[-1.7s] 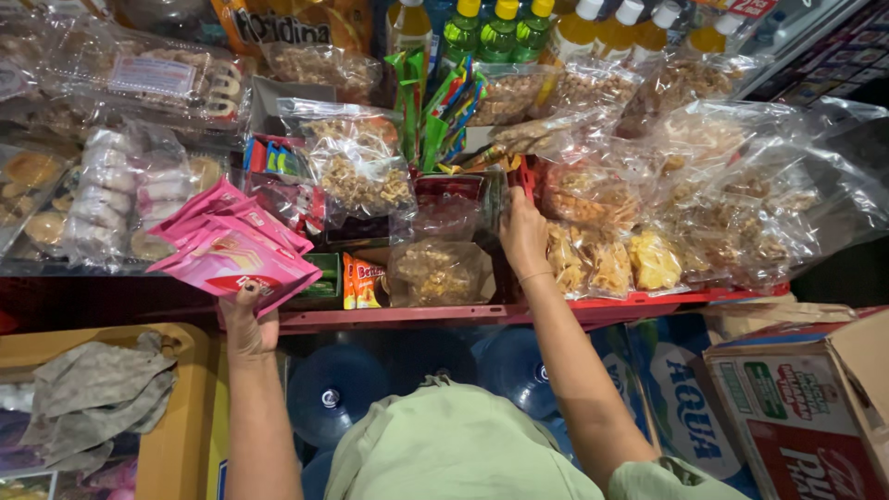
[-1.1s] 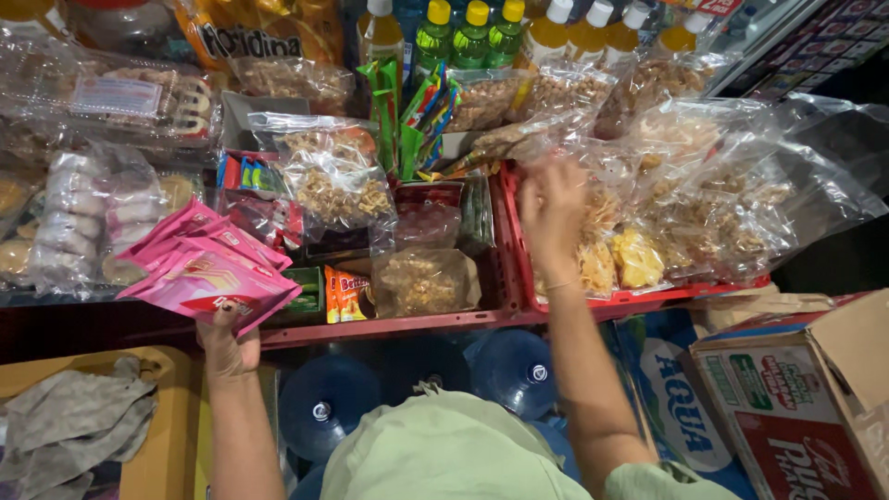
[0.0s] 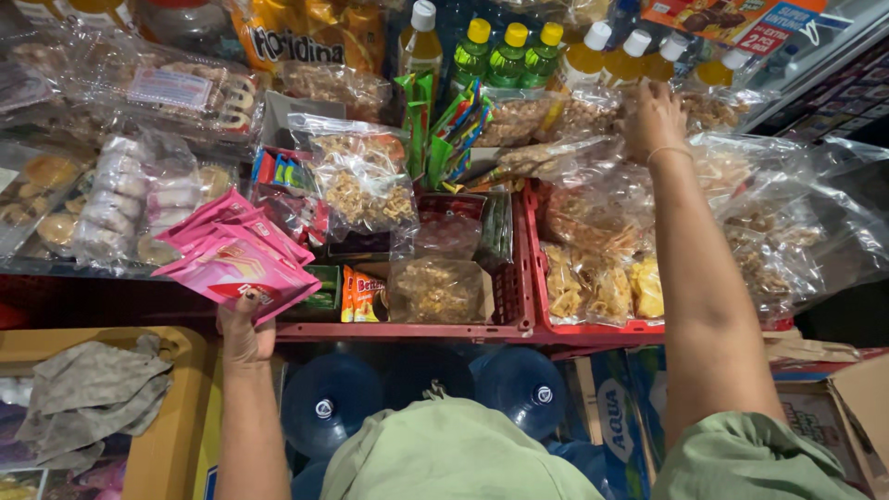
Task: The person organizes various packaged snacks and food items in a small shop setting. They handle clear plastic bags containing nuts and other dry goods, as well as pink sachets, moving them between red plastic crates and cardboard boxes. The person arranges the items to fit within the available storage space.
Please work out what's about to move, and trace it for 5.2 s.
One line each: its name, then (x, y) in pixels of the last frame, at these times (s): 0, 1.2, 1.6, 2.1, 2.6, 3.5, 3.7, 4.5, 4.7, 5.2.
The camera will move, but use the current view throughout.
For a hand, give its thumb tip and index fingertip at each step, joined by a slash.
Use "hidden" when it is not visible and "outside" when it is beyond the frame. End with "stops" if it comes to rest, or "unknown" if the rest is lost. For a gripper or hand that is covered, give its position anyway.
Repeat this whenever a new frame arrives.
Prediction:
clear snack bag with yellow label: (563, 153) (567, 95) (559, 204) (538, 282) (534, 291) (522, 291) (516, 291) stops
left hand: (252, 295)/(235, 266) (252, 303)/(232, 272) (257, 304)/(235, 269) (256, 304)/(236, 272) (260, 305)/(239, 274) (261, 310)/(241, 275) (260, 312)/(242, 276) (257, 311)/(236, 276) stops
right hand: (617, 122)/(634, 88) (605, 43)/(607, 43) (595, 158)/(586, 162) (563, 254)/(565, 243) (557, 258)/(565, 260) (540, 264)/(543, 264) (534, 267)/(539, 269) (527, 295)/(536, 284) (525, 296)/(533, 285) (552, 291)/(569, 264)

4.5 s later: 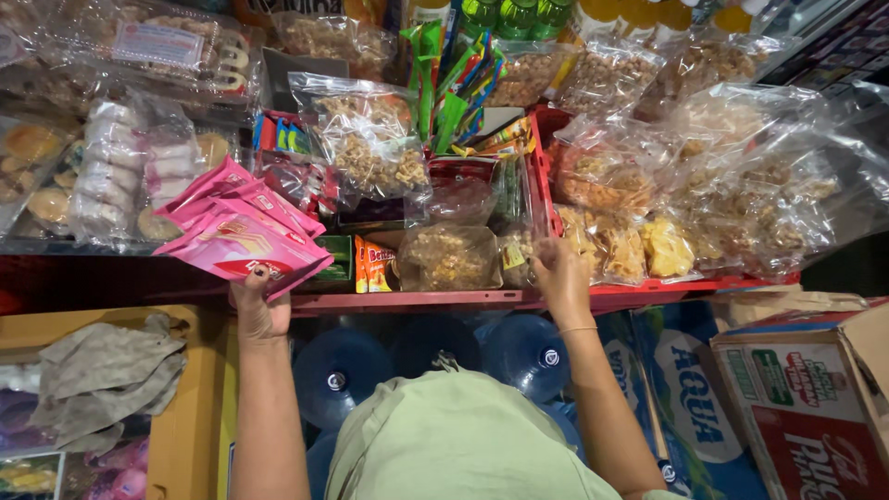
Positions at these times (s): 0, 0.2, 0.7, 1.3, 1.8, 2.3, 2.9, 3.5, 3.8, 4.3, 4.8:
bunch of pink sachets: (244, 231) (246, 230) (247, 227) (248, 222) (241, 223) (241, 226) (249, 232) (260, 229) (264, 225) (268, 230) (267, 235)
clear bag of orange nuts: (607, 172) (607, 172) (607, 172) (610, 162) (619, 159) (622, 16) outside outside outside outside outside
left hand: (263, 273)/(240, 239) (263, 271)/(243, 238) (264, 267)/(247, 237) (265, 263)/(244, 226) (262, 265)/(233, 228) (259, 263)/(236, 234) (268, 267)/(250, 248) (278, 263)/(255, 233) (279, 261)/(260, 234) (282, 267)/(264, 239) (283, 264)/(261, 246)
right hand: (533, 258)/(542, 248) (530, 259)/(538, 248) (559, 252)/(577, 225) (627, 202)/(652, 161) (656, 185)/(664, 168) (677, 39)/(693, 26) outside outside outside outside outside

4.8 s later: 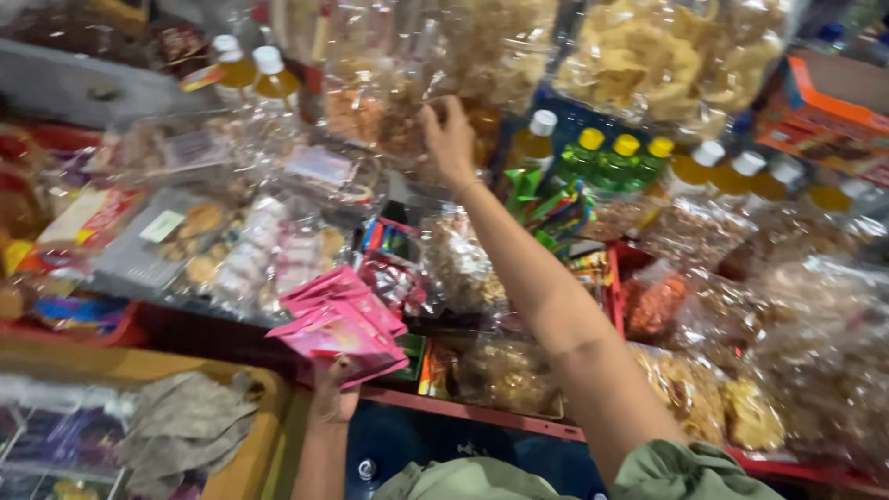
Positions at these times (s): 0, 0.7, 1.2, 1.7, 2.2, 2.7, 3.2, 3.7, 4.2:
bunch of pink sachets: (340, 326) (331, 317) (343, 320) (317, 316) (325, 312) (322, 316) (323, 308) (427, 245) (467, 267)
clear bag of orange nuts: (375, 111) (382, 104) (396, 110) (776, 218) (704, 242) (691, 243) stops
clear bag of brown peanuts: (690, 229) (690, 229) (690, 229) hidden hidden hidden (733, 237) (738, 214) (569, 273)
empty clear bag with white label: hidden hidden hidden hidden hidden hidden hidden (438, 177) (469, 164)
left hand: (348, 357)/(332, 335) (336, 348)/(327, 334) (343, 352)/(336, 333) (320, 357)/(322, 332) (332, 351)/(321, 316) (330, 356)/(323, 312) (331, 343)/(322, 310) (427, 295)/(437, 283) (458, 308)/(460, 276)
right hand: (424, 108)/(429, 104) (415, 119)/(439, 89) (447, 116)/(444, 104) (748, 222)/(744, 212) (698, 253)/(696, 242) (720, 243)/(737, 232) (735, 225)/(741, 227) (820, 222)/(817, 233) (619, 262)/(612, 259)

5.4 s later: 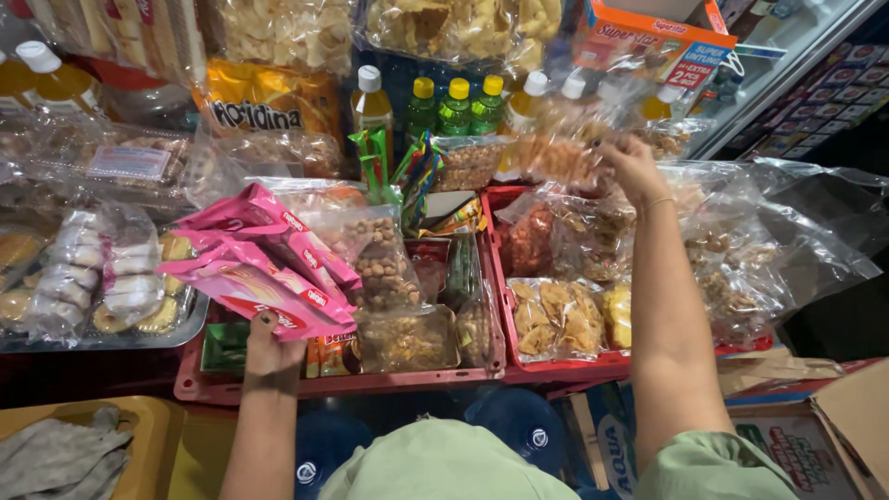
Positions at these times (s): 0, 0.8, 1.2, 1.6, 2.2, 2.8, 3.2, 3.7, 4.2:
bunch of pink sachets: (267, 264) (305, 254) (346, 241) (273, 269) (270, 283) (274, 286) (297, 295) (446, 365) (339, 386)
clear bag of orange nuts: (563, 146) (557, 163) (568, 158) stops
clear bag of brown peanuts: (369, 257) (407, 254) (447, 238) (534, 143) (503, 169) (493, 173) (486, 180) stops
empty clear bag with white label: (229, 174) (275, 163) (304, 141) (219, 187) (232, 202) (247, 202) (278, 210) (429, 292) (337, 311)
left hand: (271, 316)/(270, 282) (309, 301)/(314, 271) (343, 290)/(341, 253) (283, 319)/(284, 281) (274, 331)/(281, 298) (279, 334)/(282, 294) (297, 346)/(300, 311) (417, 415)/(425, 354) (340, 446)/(339, 390)
right hand: (602, 147)/(601, 141) (560, 171)/(571, 149) (478, 257)/(467, 225) (557, 165)/(554, 158) (542, 186)/(539, 168) (531, 180)/(538, 171) (539, 196)/(532, 177) (514, 339)/(475, 317) (414, 408)/(428, 350)

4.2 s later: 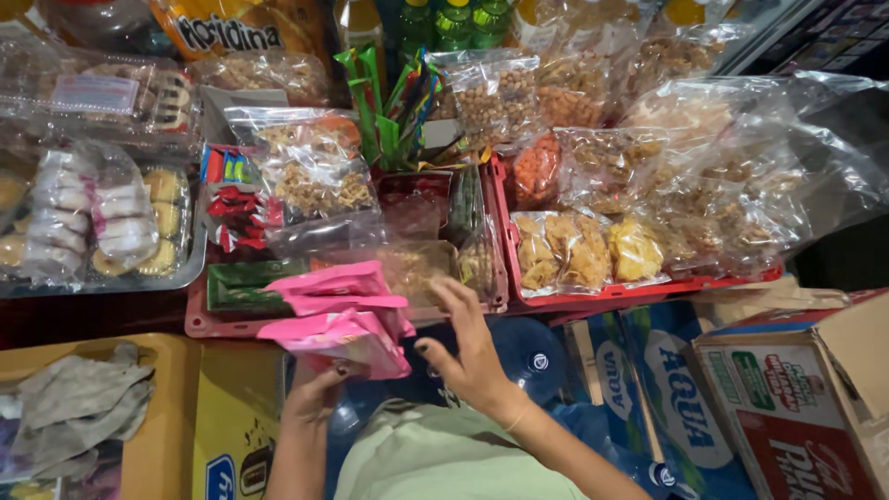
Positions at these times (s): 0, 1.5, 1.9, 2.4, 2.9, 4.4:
bunch of pink sachets: (340, 319) (411, 256) (570, 190) (546, 189) (543, 186) (347, 273)
empty clear bag with white label: (333, 243) (334, 262) (153, 284) (47, 283) (81, 274) (185, 257)
left hand: (344, 376)/(341, 323) (322, 351)/(337, 304) (168, 353)/(186, 321) (138, 320)/(119, 292) (179, 289)/(140, 272) (257, 299)/(234, 274)
right hand: (418, 346)/(432, 287) (436, 310)/(462, 238) (581, 212)/(588, 196) (560, 198)/(559, 195) (551, 202)/(584, 183) (355, 292)/(357, 233)

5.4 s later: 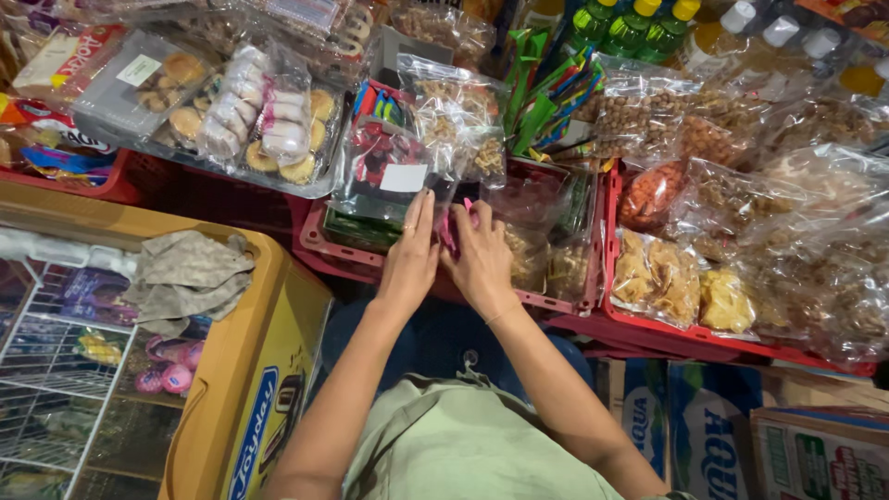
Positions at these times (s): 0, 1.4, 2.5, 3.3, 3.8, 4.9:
bunch of pink sachets: (456, 225) (465, 227) (467, 226) (451, 222) (453, 230) (474, 240)
empty clear bag with white label: (392, 178) (409, 167) (398, 167) (406, 167) (382, 173) (428, 262)
left hand: (435, 248)/(426, 191) (440, 264)/(440, 180) (448, 234)/(445, 182) (429, 236)/(431, 179) (432, 242)/(422, 181) (468, 322)/(474, 310)
right hand: (443, 251)/(453, 207) (457, 257)/(465, 215) (459, 266)/(465, 237) (439, 262)/(442, 234) (461, 288)/(458, 250) (558, 327)/(541, 300)

